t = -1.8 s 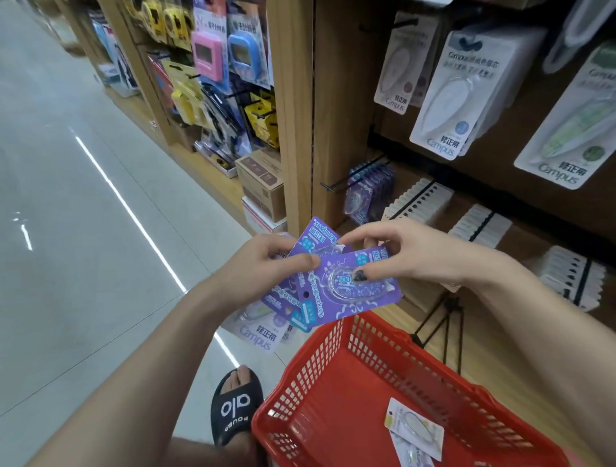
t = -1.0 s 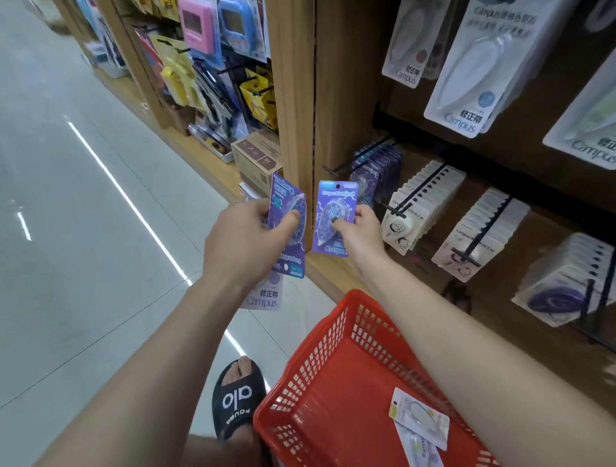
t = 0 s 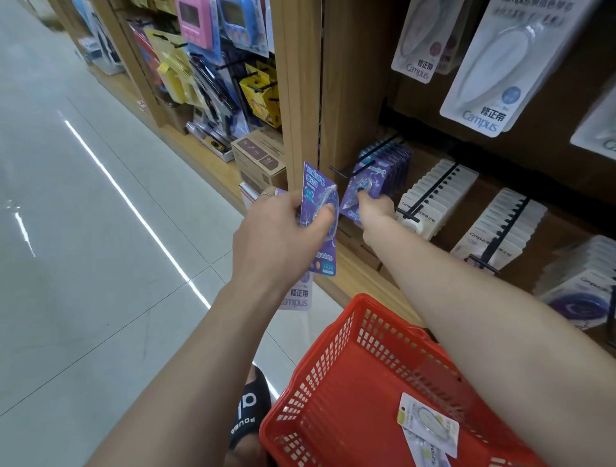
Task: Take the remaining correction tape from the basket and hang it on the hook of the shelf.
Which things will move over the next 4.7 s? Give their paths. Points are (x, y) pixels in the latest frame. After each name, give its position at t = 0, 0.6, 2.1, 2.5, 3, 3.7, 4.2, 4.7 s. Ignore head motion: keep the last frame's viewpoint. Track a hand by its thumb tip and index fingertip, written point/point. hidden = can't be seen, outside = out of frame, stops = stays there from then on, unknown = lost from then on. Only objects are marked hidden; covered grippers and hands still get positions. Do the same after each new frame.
purple correction tape pack: (363, 193) (373, 182) hidden hidden hidden hidden hidden hidden
purple correction tape pack: (320, 218) (318, 242) (343, 204) (350, 198) (363, 192) stops
white and lavender Campus correction tape pack: (297, 291) (280, 302) (315, 248) (320, 237) (326, 236) (508, 308) outside outside
white and lavender Campus correction tape pack: hidden hidden (293, 280) (303, 272) (306, 194) (470, 256) outside outside
left hand: (335, 200)/(309, 203) (331, 221)/(314, 225) (320, 214)/(309, 198) (323, 202)/(296, 189) (347, 219)/(306, 171) (497, 282)/(474, 257) outside outside
right hand: (360, 190)/(368, 198) (333, 209)/(337, 186) (333, 219)/(341, 211) (340, 205)/(348, 204) (351, 227)/(334, 239) (502, 334)/(494, 297) outside outside

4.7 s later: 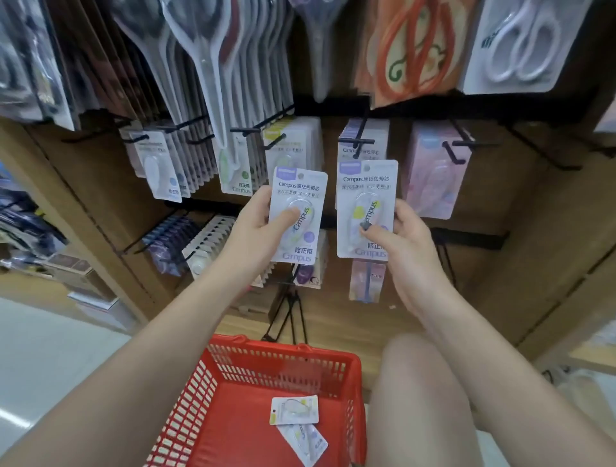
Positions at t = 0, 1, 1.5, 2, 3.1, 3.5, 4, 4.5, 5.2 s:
white and lavender Campus correction tape pack: (367, 209) (380, 183) hidden hidden (385, 190) hidden hidden hidden hidden
white and lavender Campus correction tape pack: (296, 216) (342, 195) (349, 200) (353, 199) (358, 180) (359, 179) (359, 179) (352, 183) (352, 183)
left hand: (293, 206)/(296, 195) (337, 184)/(335, 174) (345, 186)/(343, 178) (349, 188)/(344, 185) (352, 167)/(345, 168) (356, 176)/(343, 152) (360, 175)/(343, 151) (304, 246)/(294, 224) (264, 417)/(261, 395)
right hand: (362, 228)/(364, 206) (357, 194)/(362, 192) (357, 196)/(363, 196) (359, 199)/(362, 197) (383, 186)/(373, 193) (371, 192)/(371, 197) (369, 190)/(389, 161) (354, 258)/(364, 242) (296, 453)/(310, 438)

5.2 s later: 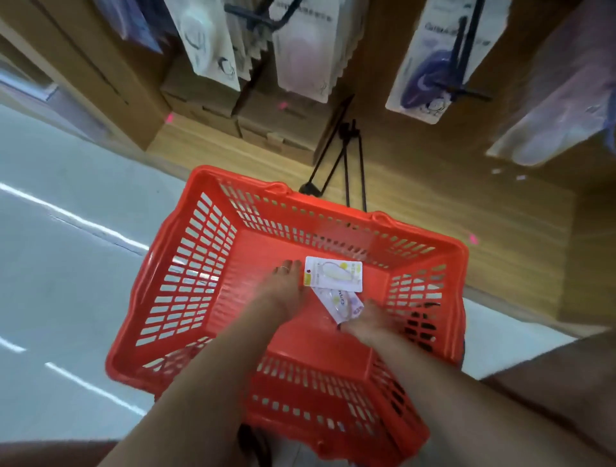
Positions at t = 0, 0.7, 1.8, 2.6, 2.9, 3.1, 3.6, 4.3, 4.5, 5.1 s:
white and yellow Campus correction tape pack: (334, 273) (334, 272) (319, 260) (376, 229) hidden hidden hidden hidden hidden hidden
white and lavender Campus correction tape pack: (340, 303) (340, 301) (325, 290) (307, 259) (462, 59) hidden hidden hidden hidden hidden
left hand: (301, 285)/(296, 258) (322, 278)/(315, 271) (314, 279)/(315, 282) (323, 197)/(306, 188) unknown
right hand: (337, 324)/(351, 309) (331, 307)/(352, 284) (338, 285)/(331, 276) (356, 294)/(364, 265) (607, 192)/outside unknown

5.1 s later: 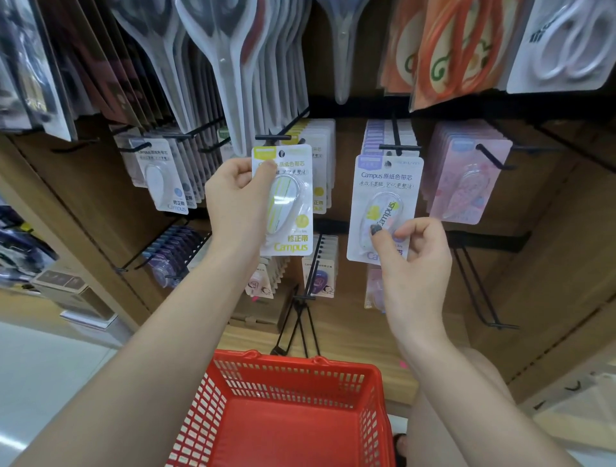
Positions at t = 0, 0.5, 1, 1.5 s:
white and yellow Campus correction tape pack: (283, 199) (290, 201) (303, 179) (304, 178)
white and lavender Campus correction tape pack: (383, 210) (384, 211) (384, 197) (385, 196)
left hand: (273, 162)/(274, 170) (276, 163)/(275, 175) (286, 154)/(287, 166) (289, 154)/(277, 173)
right hand: (378, 229)/(401, 240) (380, 224)/(402, 238) (379, 215)/(400, 224) (379, 215)/(406, 225)

